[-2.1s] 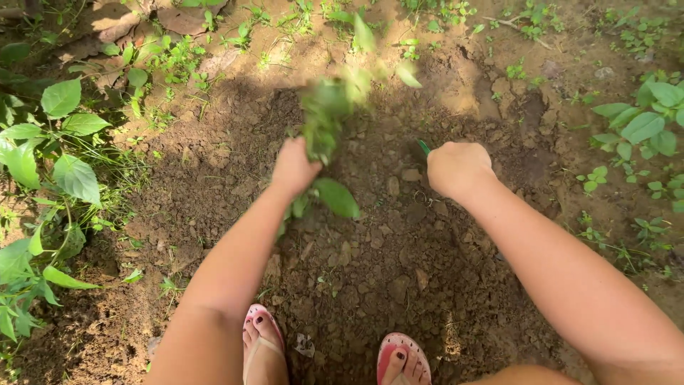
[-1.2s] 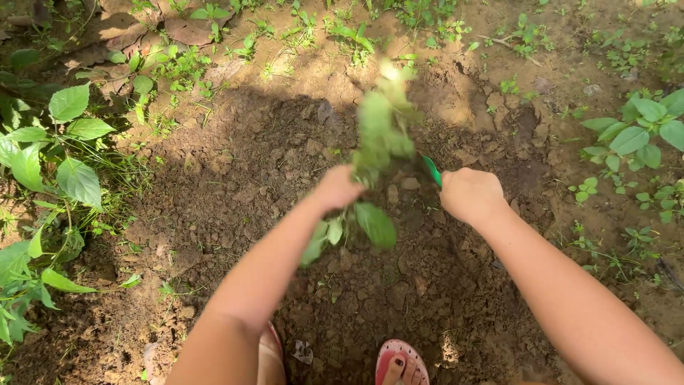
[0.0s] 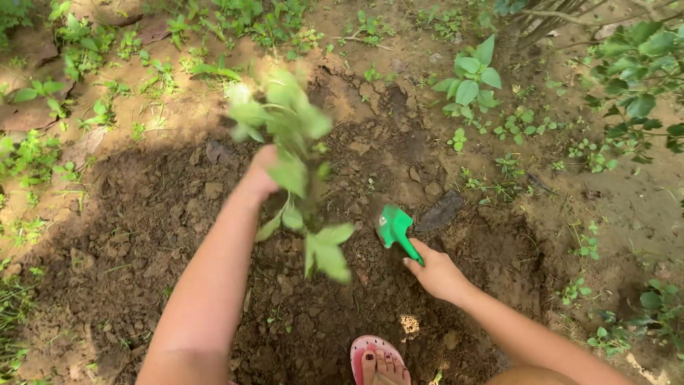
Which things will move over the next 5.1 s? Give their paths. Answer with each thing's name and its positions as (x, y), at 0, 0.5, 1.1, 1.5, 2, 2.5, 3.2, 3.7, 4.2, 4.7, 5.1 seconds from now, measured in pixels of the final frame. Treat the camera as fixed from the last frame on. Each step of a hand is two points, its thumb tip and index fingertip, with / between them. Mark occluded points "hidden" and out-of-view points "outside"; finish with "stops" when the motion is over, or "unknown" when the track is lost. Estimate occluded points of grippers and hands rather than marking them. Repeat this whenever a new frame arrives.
green hand trowel: (394, 225) (492, 234) (460, 203) (462, 161) (451, 146) (395, 129) (394, 112) (454, 99) (403, 142) (375, 101) (401, 137)
bunch of leafy weeds and grass: (291, 160) (302, 155) (282, 150) (266, 164) (249, 179) (236, 185) (238, 194) (242, 198) (233, 208) (211, 212) (219, 212)
small weed with pointed pale green leaves: (468, 82) (468, 82) (468, 82) (468, 82) (468, 82) (314, 110) (253, 149) stops
left hand: (301, 150)/(305, 149) (308, 181)/(297, 174) (293, 176)/(288, 163) (281, 186)/(277, 176) (260, 206)/(256, 199) (253, 213)/(251, 206) (256, 215)/(254, 207) (256, 226)/(258, 214) (250, 233)/(251, 221) (235, 233)/(233, 224) (237, 239)/(237, 229)
right hand: (406, 261)/(407, 239) (504, 267)/(495, 263) (461, 246)/(467, 227) (456, 193)/(469, 181) (456, 170)/(454, 167) (404, 161)/(411, 143) (398, 140)/(406, 128) (457, 117)/(455, 117) (412, 175)/(417, 156) (372, 126)/(383, 118) (406, 158)/(409, 146)

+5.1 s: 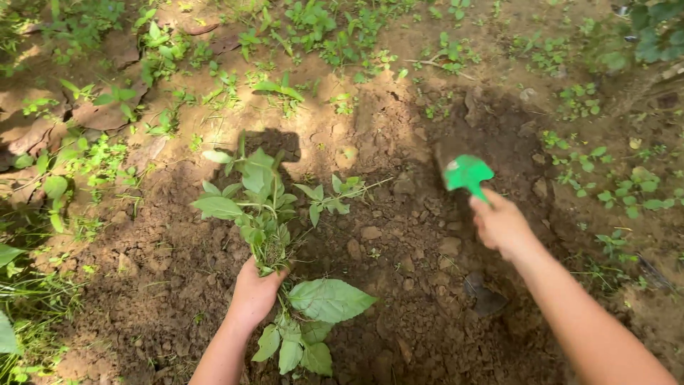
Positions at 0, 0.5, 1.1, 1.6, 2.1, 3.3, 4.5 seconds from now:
green hand trowel: (466, 172) (402, 167) (452, 164) (451, 164) (398, 176) (353, 274) hidden
bunch of leafy weeds and grass: (269, 241) (266, 240) (262, 242) (258, 250) (229, 267) (205, 275) (337, 229)
left hand: (286, 271)/(285, 259) (287, 266)/(284, 254) (282, 267)/(279, 254) (278, 269)/(270, 256) (258, 287)/(250, 275) (234, 282)/(224, 276) (303, 267)/(308, 247)
right hand: (471, 196)/(474, 182) (420, 199)/(421, 179) (445, 214)/(449, 194) (453, 204)/(452, 189) (415, 210)/(411, 187) (389, 291)/(372, 269) (462, 221)/(456, 223)

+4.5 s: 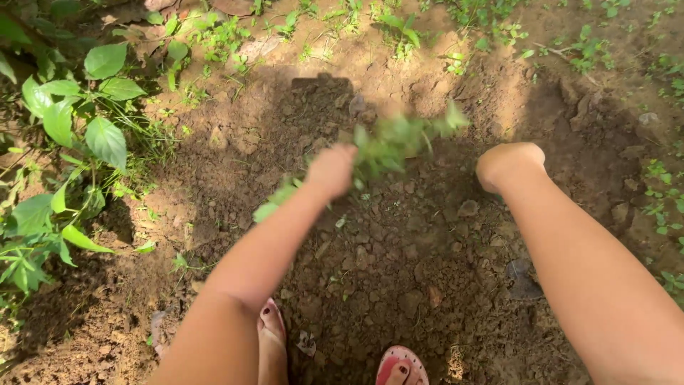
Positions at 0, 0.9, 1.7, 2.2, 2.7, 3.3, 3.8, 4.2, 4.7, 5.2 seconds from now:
green hand trowel: hidden (484, 177) (480, 177) (470, 178) (470, 184) (476, 192) (477, 194) (476, 193) (480, 192) (346, 187)
bunch of leafy weeds and grass: (379, 150) (362, 134) (377, 159) (384, 107) (358, 138) (372, 250) (310, 153) (257, 138) (243, 140) (247, 125)
left hand: (336, 171)/(347, 156) (342, 166)/(340, 146) (344, 184)/(345, 180) (363, 148)/(367, 142) (351, 170)/(350, 161) (327, 267)/(345, 256) (300, 194)/(296, 171) (260, 177)/(255, 170) (249, 155)/(246, 152) (241, 167)/(241, 155)
right hand: (508, 182)/(502, 185) (524, 184)/(514, 185) (517, 181)/(508, 183) (506, 183)/(498, 185) (505, 183)/(500, 189) (503, 193)/(499, 191) (510, 191)/(506, 193) (512, 192)/(508, 195) (508, 193)/(510, 195) (366, 210)/(372, 211)

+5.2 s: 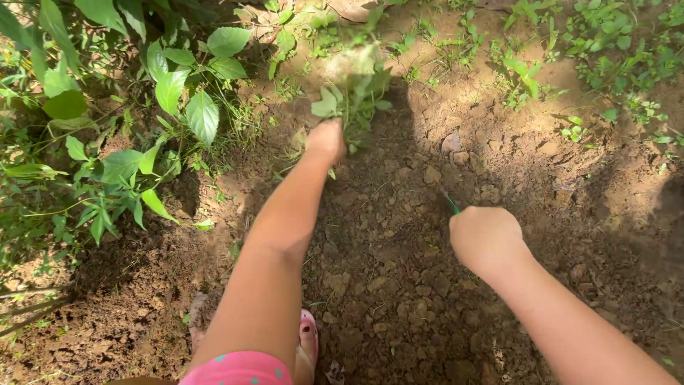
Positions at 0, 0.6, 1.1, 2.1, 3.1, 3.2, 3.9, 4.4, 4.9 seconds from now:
bunch of leafy weeds and grass: (351, 107) (334, 115) (375, 110) (402, 174) (327, 119) (344, 144) (383, 131) (375, 128) (354, 117)
left hand: (332, 147)/(334, 135) (327, 102)/(332, 98) (360, 156)/(359, 138) (366, 202)/(378, 192) (303, 169)/(309, 149) (308, 185)/(321, 165) (355, 180)/(358, 158) (355, 174)/(355, 150) (347, 167)/(339, 146)
right hand: (471, 237)/(473, 239) (477, 235)/(474, 236) (466, 236)/(464, 238) (469, 236)/(463, 235) (470, 234)/(466, 231) (474, 235)/(469, 233) (466, 234)/(461, 232) (464, 236)/(457, 232) (460, 232)/(455, 229)

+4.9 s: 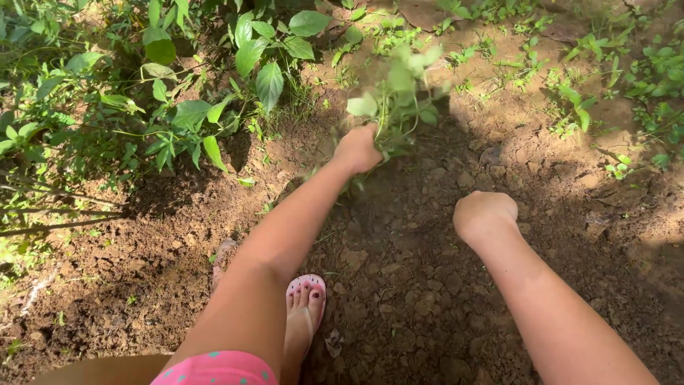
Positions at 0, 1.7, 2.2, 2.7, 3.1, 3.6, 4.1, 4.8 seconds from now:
green hand trowel: hidden hidden hidden (496, 219) (372, 199) (358, 187) (368, 185) (343, 147)
bunch of leafy weeds and grass: (393, 112) outside hidden hidden hidden hidden hidden hidden
broad-leaved weed stems: (271, 53) (271, 53) (271, 53) (271, 53) (271, 53) (271, 53) (261, 86) (255, 100)
left hand: (381, 155)/(376, 137) outside/(330, 364) (269, 325)/(271, 314) (265, 199)/(284, 185) (317, 161)/(321, 140) (333, 89)/(322, 82) (290, 108)/(284, 108) (285, 128)/(285, 131)

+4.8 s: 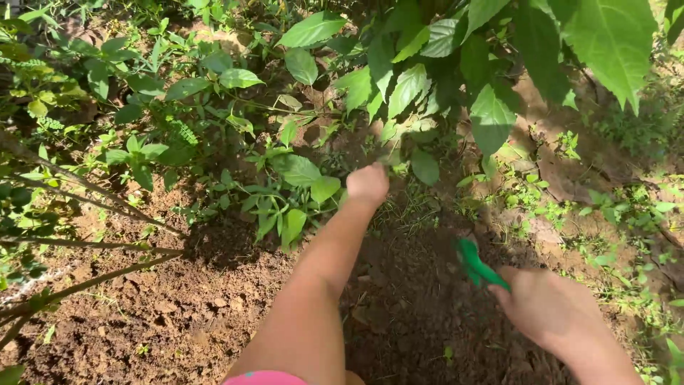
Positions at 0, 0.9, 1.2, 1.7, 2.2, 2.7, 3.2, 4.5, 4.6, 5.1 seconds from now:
green hand trowel: (471, 262) (428, 145) (428, 169) (439, 184) (421, 168) (391, 122) (417, 175) (428, 220) (427, 213) (418, 214)
broad-leaved weed stems: (393, 155) (361, 168) (365, 193) (287, 153) (284, 125) (304, 150) (311, 183) (337, 287) (325, 299) outside
left hand: (379, 174)/(375, 174) (355, 195)/(351, 200) (358, 219)/(352, 213) (329, 149)/(332, 135) (311, 125)/(301, 129) (339, 178)/(338, 178) (332, 232)/(332, 227) (321, 283)/(320, 264) (310, 297)/(308, 285) (214, 337)/(227, 321)
right hand: (489, 291)/(500, 284) (445, 171)/(462, 167) (437, 193)/(451, 189) (448, 198)/(459, 195) (428, 195)/(434, 180) (395, 142)/(400, 131) (426, 188)/(432, 175) (440, 225)/(456, 218) (437, 214)/(456, 211) (430, 208)/(443, 207)

